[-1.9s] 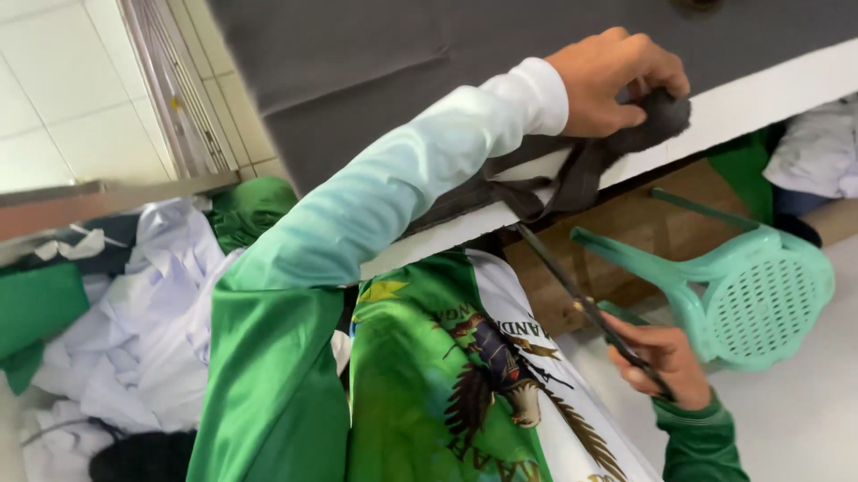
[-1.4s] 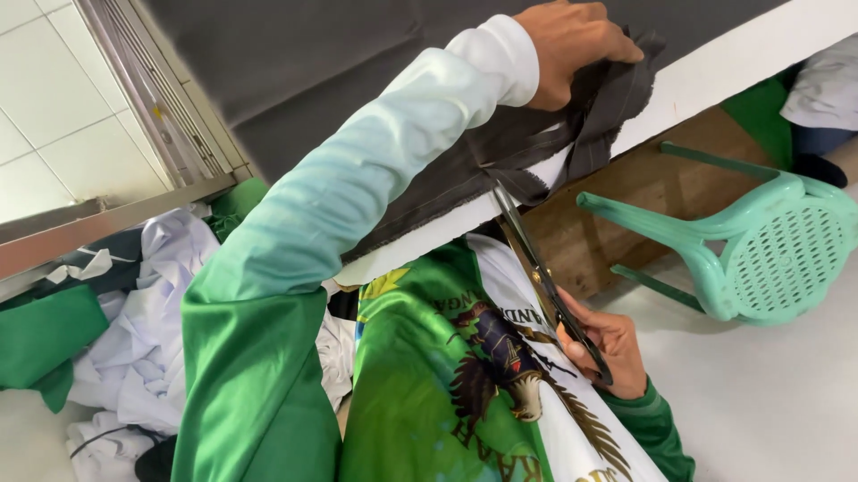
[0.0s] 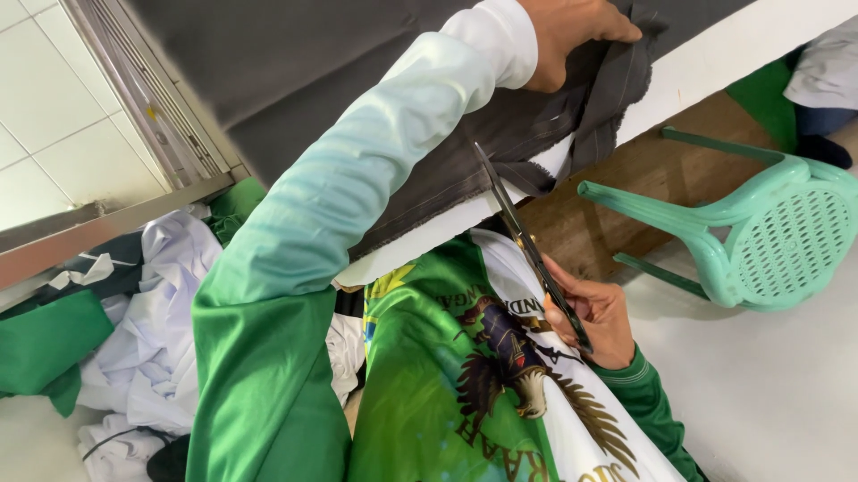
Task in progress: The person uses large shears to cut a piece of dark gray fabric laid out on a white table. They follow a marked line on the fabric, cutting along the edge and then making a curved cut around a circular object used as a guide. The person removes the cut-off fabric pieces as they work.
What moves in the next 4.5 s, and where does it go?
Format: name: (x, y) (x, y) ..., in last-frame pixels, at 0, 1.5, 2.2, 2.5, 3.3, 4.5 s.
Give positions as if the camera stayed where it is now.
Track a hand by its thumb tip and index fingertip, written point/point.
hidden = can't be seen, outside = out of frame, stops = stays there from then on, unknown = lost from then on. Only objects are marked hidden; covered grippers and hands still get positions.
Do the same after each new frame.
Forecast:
large black-handled shears: (531, 249) (607, 253) (534, 251) (519, 233) (514, 226) (496, 184)
dark gray fabric strip: (614, 91) (319, 349) (320, 161) (319, 158) (322, 154) (322, 151)
left hand: (548, 63)/(636, 29) (295, 377)/(293, 373) (409, 178)/(373, 153) stops
right hand: (544, 312)/(544, 258) (642, 330)/(625, 265) (570, 320)/(553, 270) (544, 299)/(532, 248) (530, 294)/(532, 244) (517, 256)/(511, 207)

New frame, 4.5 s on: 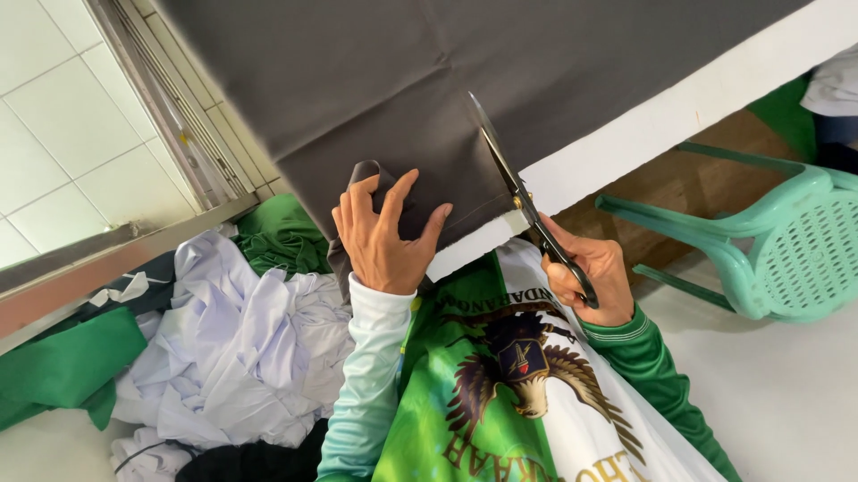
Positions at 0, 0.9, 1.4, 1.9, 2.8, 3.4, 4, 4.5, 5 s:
large black-handled shears: (526, 204) (514, 178) (507, 160) (501, 152) (487, 115) (477, 107) (468, 96) (471, 99) (487, 117)
right hand: (547, 272)/(540, 225) (535, 245)/(528, 199) (533, 227)/(525, 182) (528, 225)/(521, 174) (518, 184)/(507, 137) (502, 179)/(497, 130) (495, 166)/(491, 116) (495, 171)/(493, 123) (518, 188)/(510, 135)

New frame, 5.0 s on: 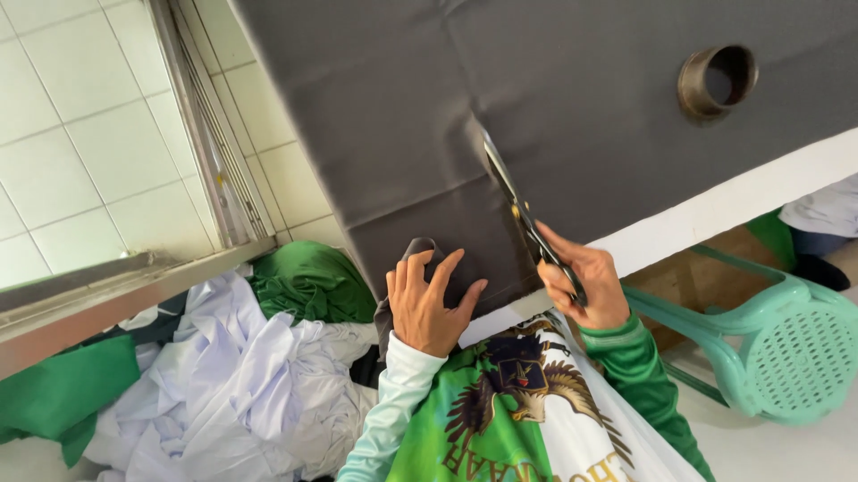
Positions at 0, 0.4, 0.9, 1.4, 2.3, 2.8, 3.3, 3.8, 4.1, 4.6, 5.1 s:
large black-handled shears: (523, 213) (588, 278) (614, 308) (674, 316) outside outside outside outside outside outside outside
dark gray fabric strip: (420, 250) (450, 303) (597, 391) (504, 237) (851, 347) outside outside outside outside outside outside
left hand: (483, 277)/(459, 252) (495, 343)/(510, 337) (666, 427)/(669, 410) (481, 221)/(466, 204) outside outside outside outside unknown
right hand: (545, 275)/(541, 229) (585, 327)/(590, 293) (601, 313)/(619, 362) (667, 383)/(645, 332) outside outside outside outside outside outside outside

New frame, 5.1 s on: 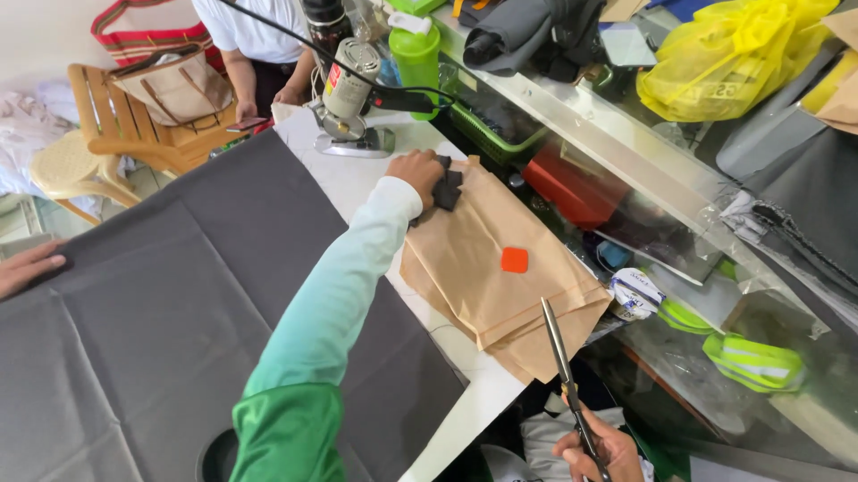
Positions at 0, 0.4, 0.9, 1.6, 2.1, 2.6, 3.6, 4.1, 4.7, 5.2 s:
large black-handled shears: (570, 391) (556, 389) (506, 435) (528, 458) (520, 463) (509, 457) (492, 448) (490, 443) (488, 443) (483, 444)
dark gray fabric strip: (440, 190) (421, 203) (421, 203) hidden hidden hidden hidden hidden hidden hidden
left hand: (431, 194)/(432, 182) (411, 335)/(413, 314) (379, 436)/(357, 418) (391, 425)/(371, 406) (390, 426)/(373, 405) (395, 430)/(376, 404) stops
right hand: (566, 444)/(573, 394) (590, 433)/(561, 388) outside/(522, 438) outside/(548, 464) outside/(539, 470) outside/(526, 471) outside/(507, 454) outside/(505, 452) outside/(502, 449) outside/(494, 447)

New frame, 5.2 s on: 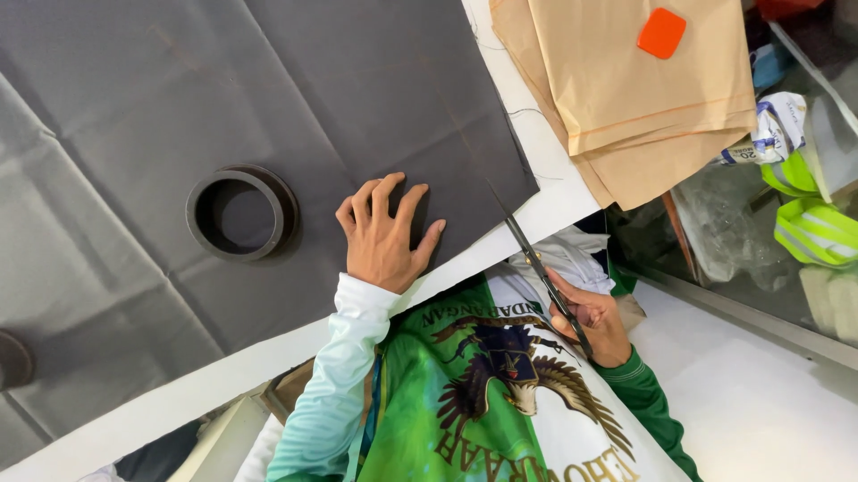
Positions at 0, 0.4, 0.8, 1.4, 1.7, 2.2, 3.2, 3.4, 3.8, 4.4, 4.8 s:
large black-handled shears: (534, 258) (536, 261) (539, 270) (534, 259) (531, 255) (532, 254) (519, 234) (518, 233) (516, 231) (512, 225) (503, 209)
right hand: (548, 315)/(545, 264) (551, 322)/(549, 274) (554, 331)/(553, 285) (548, 318)/(546, 272) (546, 313)/(544, 265) (548, 317)/(547, 269) (536, 295)/(534, 249) (532, 294)/(532, 245) (535, 294)/(533, 246) (526, 287)/(526, 239) (517, 269)/(518, 223)

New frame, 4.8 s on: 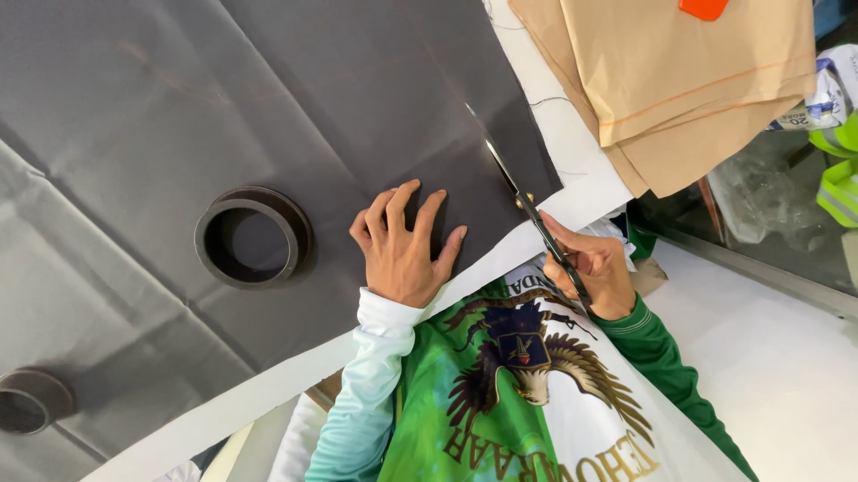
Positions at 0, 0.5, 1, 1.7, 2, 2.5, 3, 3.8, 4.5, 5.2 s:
large black-handled shears: (527, 205) (529, 198) (521, 192) (515, 176) (517, 177) (517, 175) (514, 177) (503, 164) (493, 147) (485, 131)
right hand: (545, 269)/(544, 218) (552, 267)/(549, 216) (541, 261)/(538, 212) (541, 248)/(536, 196) (545, 244)/(537, 193) (541, 246)/(537, 193) (537, 247)/(534, 196) (525, 235)/(524, 184) (516, 220)/(515, 170) (506, 203)/(503, 151)

